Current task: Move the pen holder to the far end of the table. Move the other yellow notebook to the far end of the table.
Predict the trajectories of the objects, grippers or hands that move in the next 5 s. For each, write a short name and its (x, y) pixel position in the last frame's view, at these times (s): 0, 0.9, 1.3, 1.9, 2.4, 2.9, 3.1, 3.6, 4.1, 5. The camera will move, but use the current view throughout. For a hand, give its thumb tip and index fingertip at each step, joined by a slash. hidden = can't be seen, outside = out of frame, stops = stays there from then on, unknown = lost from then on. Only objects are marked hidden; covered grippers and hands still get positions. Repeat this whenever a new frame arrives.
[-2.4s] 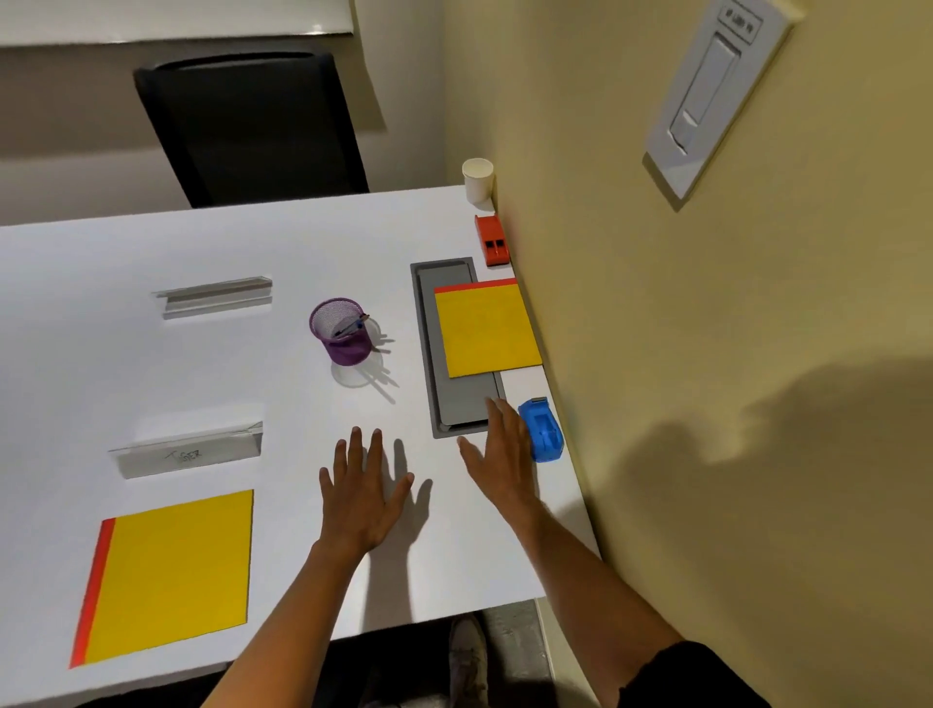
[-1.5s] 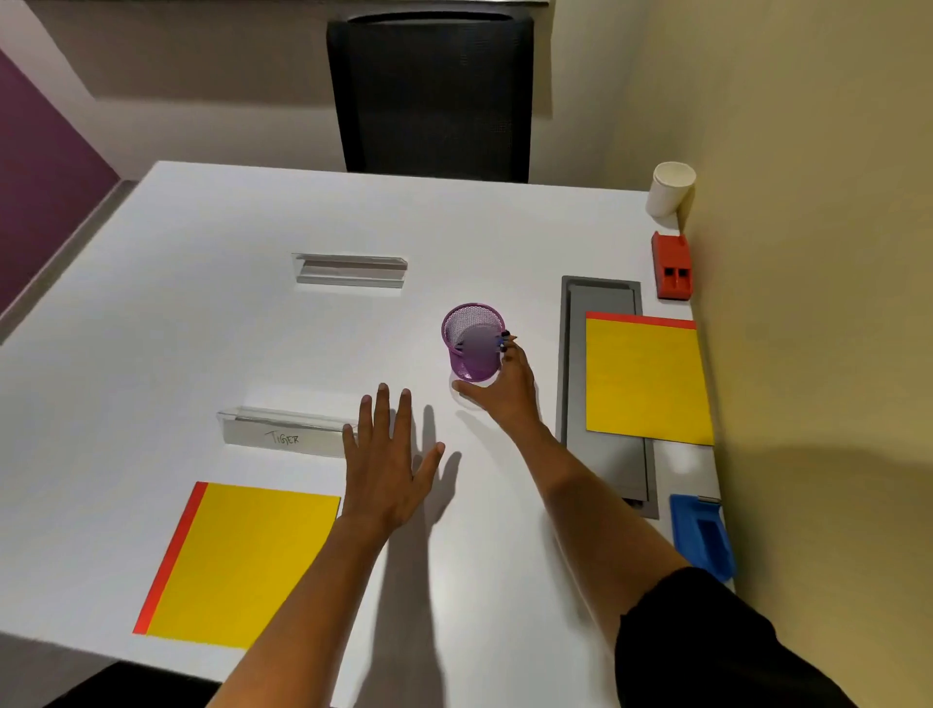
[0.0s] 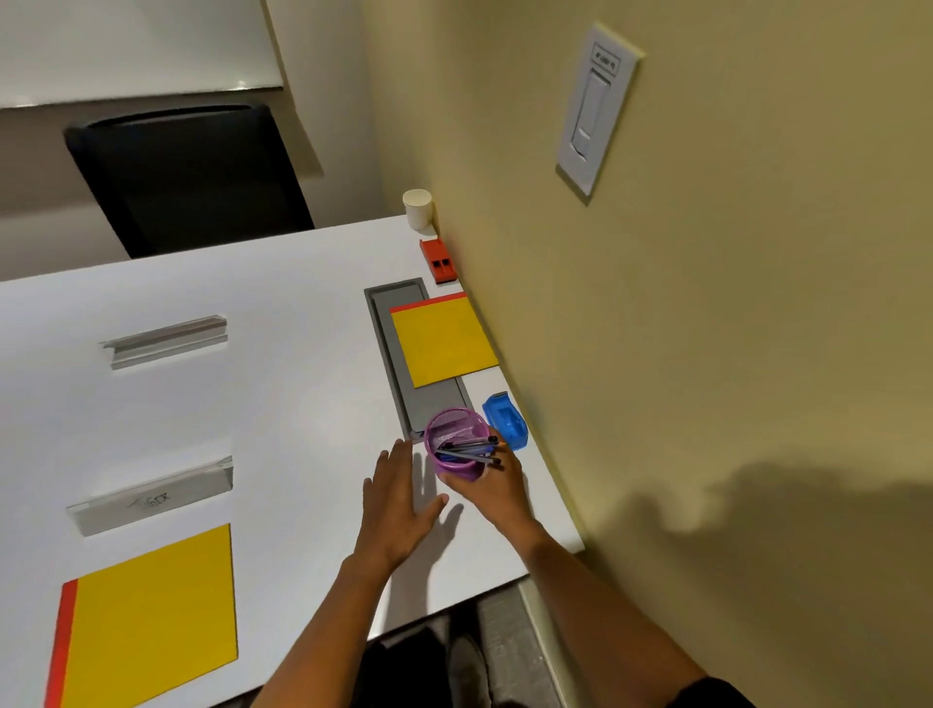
purple mesh pen holder: (458, 444) (523, 484) (543, 492) stops
yellow notebook with red spine: (146, 620) (146, 620) (146, 620) (146, 620) (146, 620) (146, 620) (146, 620) (146, 620) (156, 623) (180, 606)
left hand: (448, 490)/(409, 436) (524, 506)/(511, 474) (537, 518)/(528, 491) (520, 523)/(503, 474) (397, 504)/(362, 459) (231, 548)/(169, 512) (155, 579)/(84, 541) outside (53, 683)/(47, 643) (68, 663)/(49, 671)
right hand: (439, 471)/(469, 429) (501, 509)/(534, 472) (518, 510)/(550, 480) (521, 529)/(560, 493) (429, 537)/(453, 496) (290, 517)/(314, 440) (233, 546)/(265, 458) (103, 606)/(173, 516) (154, 635)/(207, 574) (201, 614)/(226, 595)

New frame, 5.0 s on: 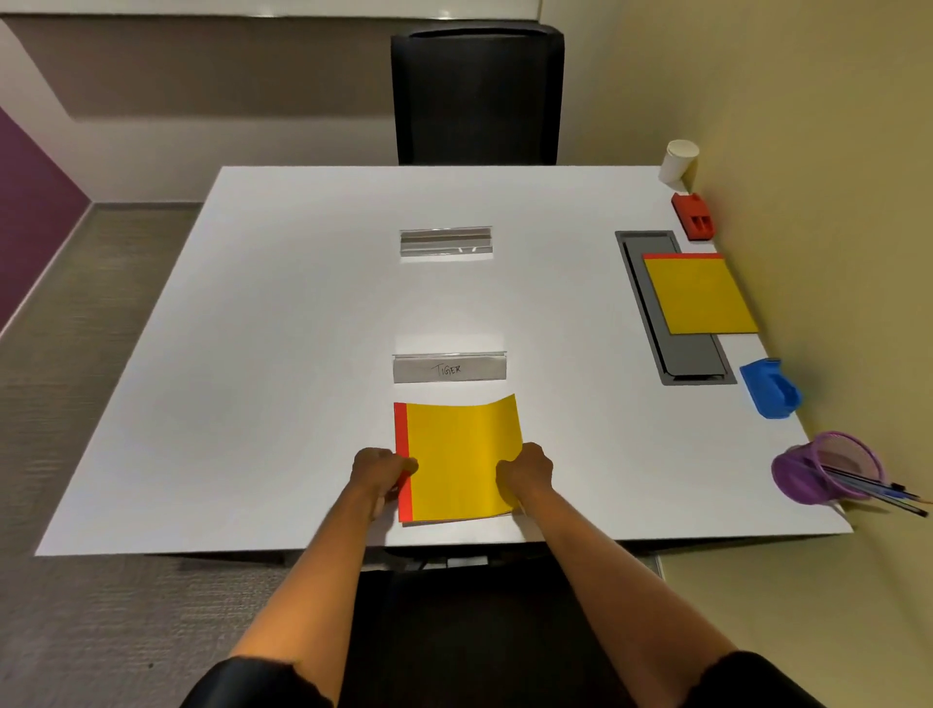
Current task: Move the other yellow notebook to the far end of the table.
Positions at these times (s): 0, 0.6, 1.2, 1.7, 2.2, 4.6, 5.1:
yellow notebook with red spine: (458, 460) (484, 421) (611, 371) (718, 332) (712, 323) (699, 294) (702, 294)
left hand: (417, 468)/(405, 469) (431, 430)/(437, 424) (549, 332)/(566, 351) (749, 390)/(737, 377) (718, 383)/(691, 341) (687, 312)/(692, 314) (712, 299)/(676, 280)
right hand: (505, 467)/(515, 461) (546, 447)/(559, 433) (706, 431)/(697, 415) (796, 389)/(811, 383) (803, 381)/(820, 390) (741, 318)/(736, 329) (726, 302)/(743, 283)

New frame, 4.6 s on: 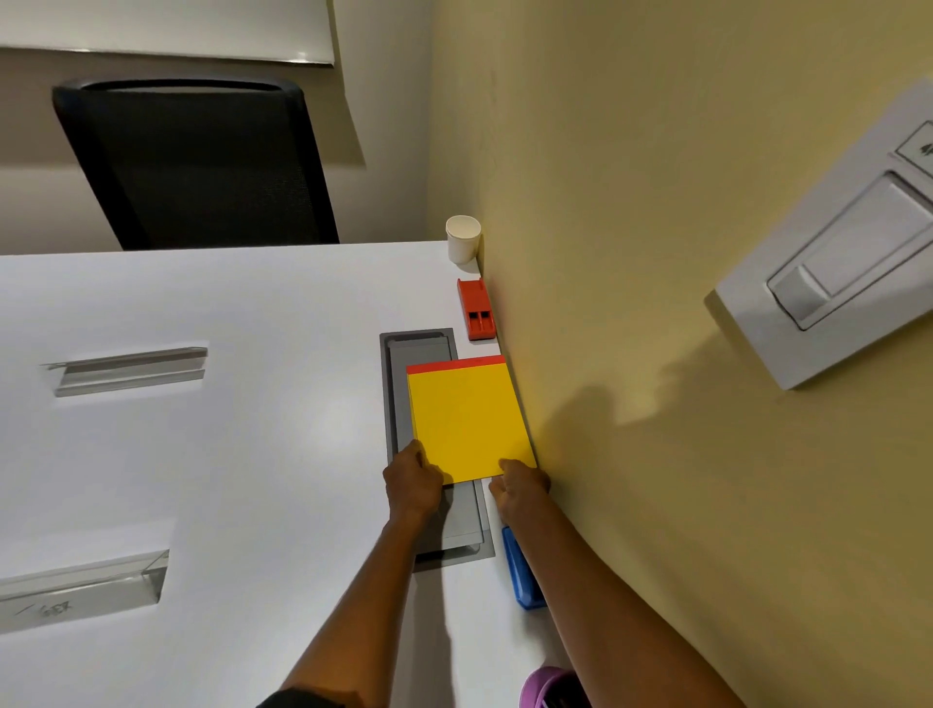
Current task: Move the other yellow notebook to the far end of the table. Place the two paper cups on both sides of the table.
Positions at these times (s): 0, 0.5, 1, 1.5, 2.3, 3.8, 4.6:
left hand: (428, 466)/(431, 470) (431, 467)/(398, 433) (251, 565)/(182, 498) unknown
right hand: (497, 466)/(503, 470) (456, 464)/(485, 429) (295, 533)/(330, 437) outside unknown

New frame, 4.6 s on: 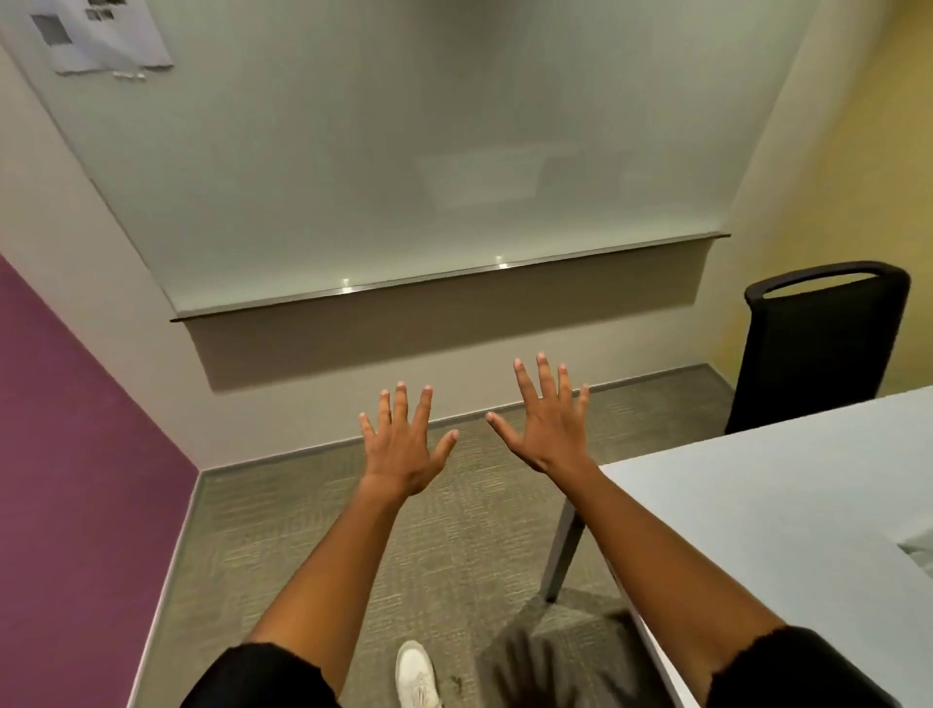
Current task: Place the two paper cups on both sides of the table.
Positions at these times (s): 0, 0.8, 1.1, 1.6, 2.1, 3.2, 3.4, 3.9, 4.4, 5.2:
left hand: (455, 429)/(424, 384) (576, 246)/(576, 220) (630, 214)/(634, 194) (747, 197)/(760, 181) (875, 219)/(903, 207) outside outside outside outside outside
right hand: (491, 414)/(520, 362) (595, 245)/(635, 226) (654, 215)/(697, 203) (773, 188)/(824, 176) (926, 214)/outside outside outside outside outside outside

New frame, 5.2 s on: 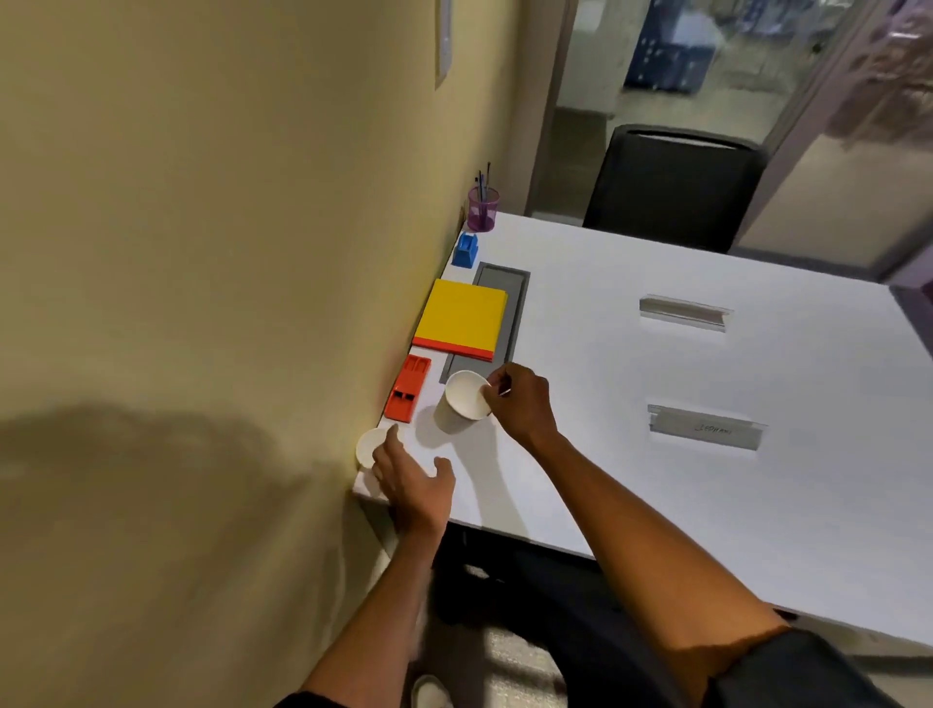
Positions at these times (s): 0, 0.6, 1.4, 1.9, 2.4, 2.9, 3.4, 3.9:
white paper cup: (465, 399) (725, 460) (921, 499) (922, 454) (833, 437) (816, 435) stops
left hand: (443, 463)/(399, 432) (751, 505)/(715, 451) outside/(909, 489) outside (841, 473)/(798, 429) (812, 470)/(768, 430) (822, 468)/(768, 422) (764, 447)/(710, 400)
right hand: (486, 388)/(490, 384) (761, 456)/(763, 455) outside (916, 473)/(917, 429) (844, 454)/(844, 414) (828, 450)/(829, 414) (844, 443)/(863, 391) (793, 421)/(804, 356)

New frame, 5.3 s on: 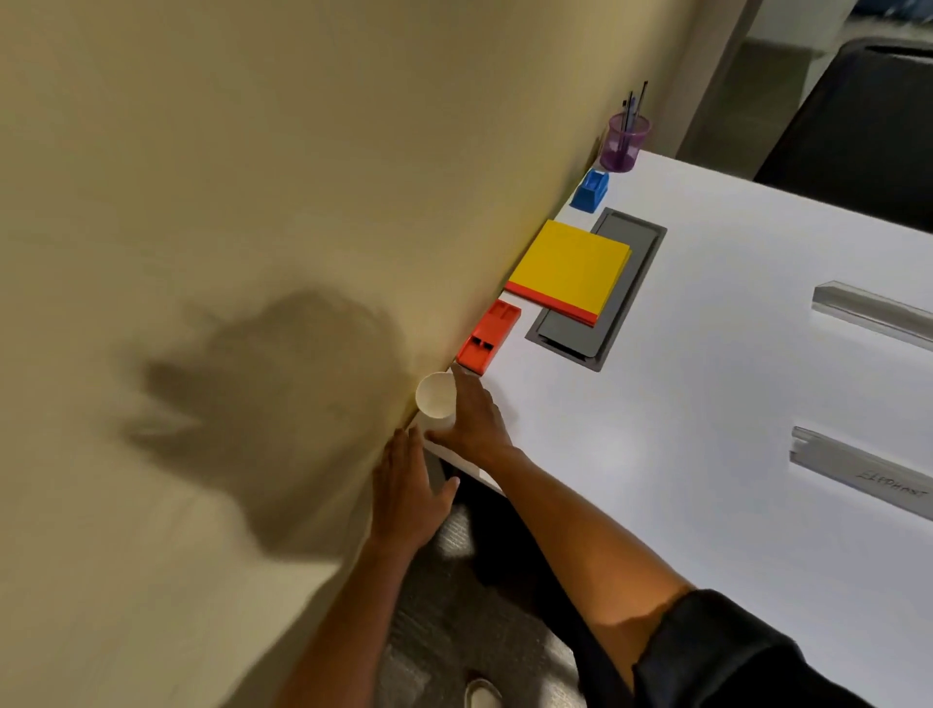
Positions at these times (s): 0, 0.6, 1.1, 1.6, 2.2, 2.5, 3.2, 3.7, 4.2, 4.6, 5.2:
white paper cup: (437, 400) (507, 382) (836, 432) outside outside hidden outside outside outside outside outside
left hand: (457, 473)/(409, 423) (527, 443)/(475, 383) (883, 522)/(853, 432) outside unknown
right hand: (421, 438)/(453, 368) (494, 414)/(524, 346) (850, 477)/(928, 385) outside unknown

